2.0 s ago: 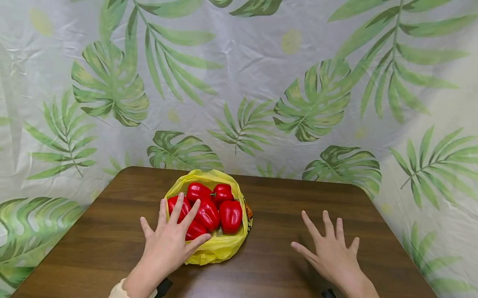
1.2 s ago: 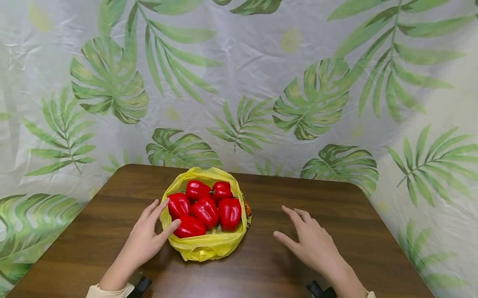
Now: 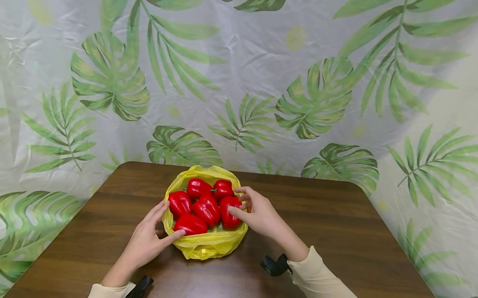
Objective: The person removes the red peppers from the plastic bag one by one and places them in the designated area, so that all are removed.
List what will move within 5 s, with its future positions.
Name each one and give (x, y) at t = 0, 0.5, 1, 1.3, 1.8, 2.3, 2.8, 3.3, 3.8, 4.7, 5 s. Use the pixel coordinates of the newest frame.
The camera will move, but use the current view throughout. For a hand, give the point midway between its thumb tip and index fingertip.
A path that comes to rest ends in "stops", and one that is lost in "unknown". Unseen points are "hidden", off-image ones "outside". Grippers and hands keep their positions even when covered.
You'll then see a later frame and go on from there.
red bell pepper: (231, 213) (231, 213) (231, 213) (231, 213) (231, 213) (232, 214) (232, 212) (232, 211) (231, 205) (249, 198) (260, 200)
right hand: (234, 200) (230, 199) (228, 197) (228, 194) (228, 201) (229, 205) (229, 204) (229, 201) (230, 194) (252, 188) (264, 189)

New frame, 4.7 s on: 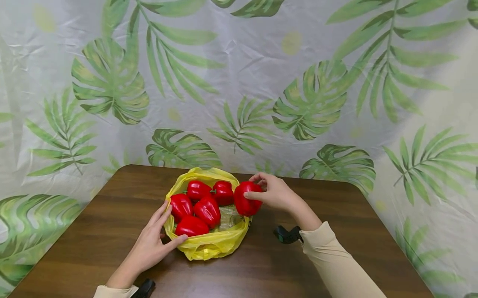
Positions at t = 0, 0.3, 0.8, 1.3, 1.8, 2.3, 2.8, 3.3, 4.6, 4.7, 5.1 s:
red bell pepper: (248, 199) (259, 200) (272, 205) (278, 213) (281, 214) (282, 212) (280, 208) stops
right hand: (250, 189) (262, 190) (276, 195) (283, 203) (286, 203) (288, 202) (290, 202) (290, 199) (289, 192) (288, 191) (283, 185)

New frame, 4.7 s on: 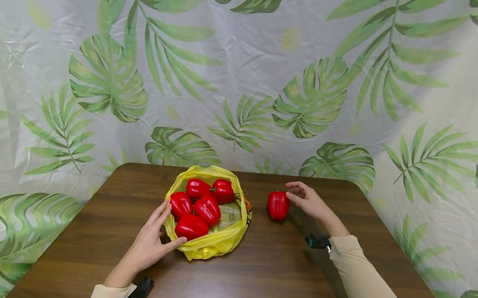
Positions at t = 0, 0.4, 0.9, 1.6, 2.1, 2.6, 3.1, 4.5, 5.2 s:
right hand: (288, 189) (283, 184) (268, 180) (241, 182) (228, 187) (217, 195) (210, 202) (206, 205) (205, 206)

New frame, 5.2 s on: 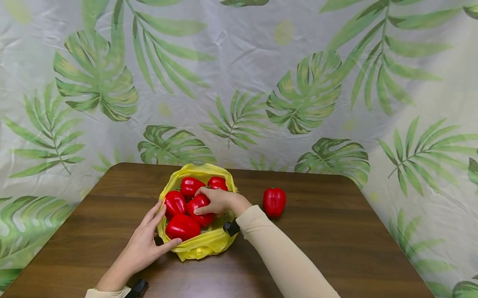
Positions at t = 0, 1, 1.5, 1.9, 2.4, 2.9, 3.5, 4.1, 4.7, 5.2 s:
red bell pepper: (201, 209) (205, 210) (209, 206) (212, 203) (222, 199) (230, 198) (239, 199) (255, 200) (271, 199) (279, 199)
right hand: (200, 205) (205, 204) (210, 199) (213, 197) (222, 192) (231, 189) (242, 190) (258, 192) (274, 190) (283, 190)

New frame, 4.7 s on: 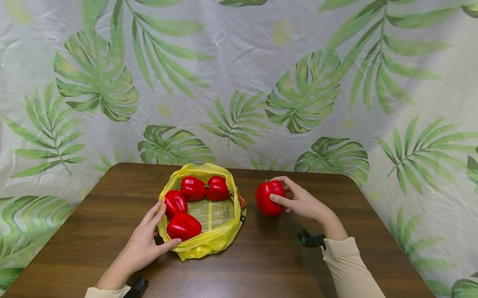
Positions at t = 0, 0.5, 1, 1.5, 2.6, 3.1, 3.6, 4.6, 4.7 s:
red bell pepper: (270, 198) (278, 198) (289, 197) (294, 198) (299, 200) (299, 203) stops
right hand: (274, 189) (283, 189) (292, 189) (297, 189) (303, 192) (302, 196) (300, 196) (302, 194) (303, 193)

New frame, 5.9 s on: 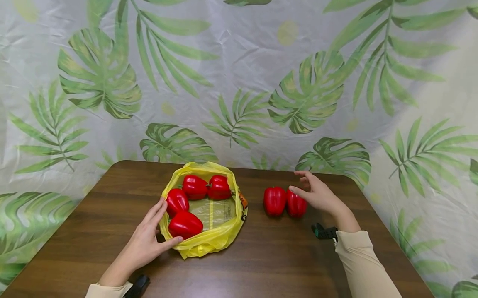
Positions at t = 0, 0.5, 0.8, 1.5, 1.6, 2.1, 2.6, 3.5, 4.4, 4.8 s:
right hand: (294, 180) (282, 179) (280, 180) (274, 183) (273, 183) (271, 184) (264, 185) (248, 188) (237, 193) (229, 194)

